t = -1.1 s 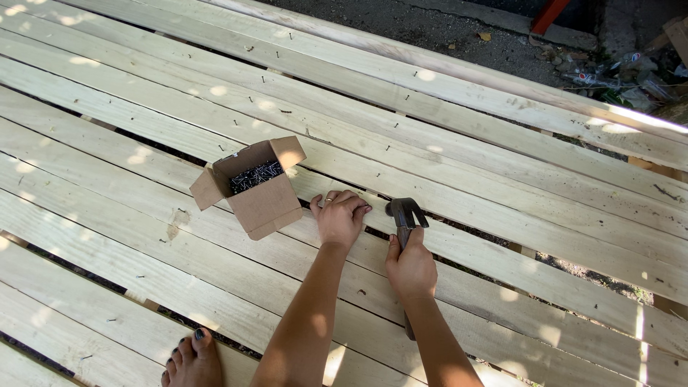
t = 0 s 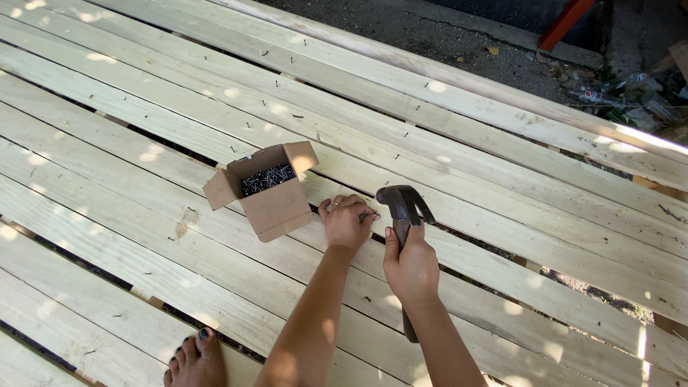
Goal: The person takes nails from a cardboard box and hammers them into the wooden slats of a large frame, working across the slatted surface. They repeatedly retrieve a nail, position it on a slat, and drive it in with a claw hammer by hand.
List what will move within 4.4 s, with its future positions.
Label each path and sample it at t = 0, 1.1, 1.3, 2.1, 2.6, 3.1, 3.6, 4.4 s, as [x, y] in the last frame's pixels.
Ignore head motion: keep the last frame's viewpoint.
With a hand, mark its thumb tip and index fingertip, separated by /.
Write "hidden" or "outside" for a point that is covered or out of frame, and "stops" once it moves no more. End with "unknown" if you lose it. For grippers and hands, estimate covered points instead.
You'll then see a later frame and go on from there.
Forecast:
claw hammer: [403, 226] [407, 236] [379, 219] [419, 241] [408, 266] [407, 288] [400, 284] [396, 284]
small metal nail: hidden hidden hidden hidden [351, 204] [349, 254] [348, 265] [375, 299]
left hand: [374, 217]/[370, 218] [347, 218]/[362, 200] [279, 170]/[286, 160] [265, 160]/[267, 156] [354, 203]/[359, 195] [344, 255]/[349, 251] [347, 267]/[350, 265] [369, 291]/[374, 286]
right hand: [390, 231]/[405, 230] [394, 237]/[406, 238] [367, 222]/[374, 228] [405, 236]/[406, 250] [396, 266]/[397, 272] [394, 289]/[400, 295] [386, 288]/[398, 289] [376, 297]/[384, 285]

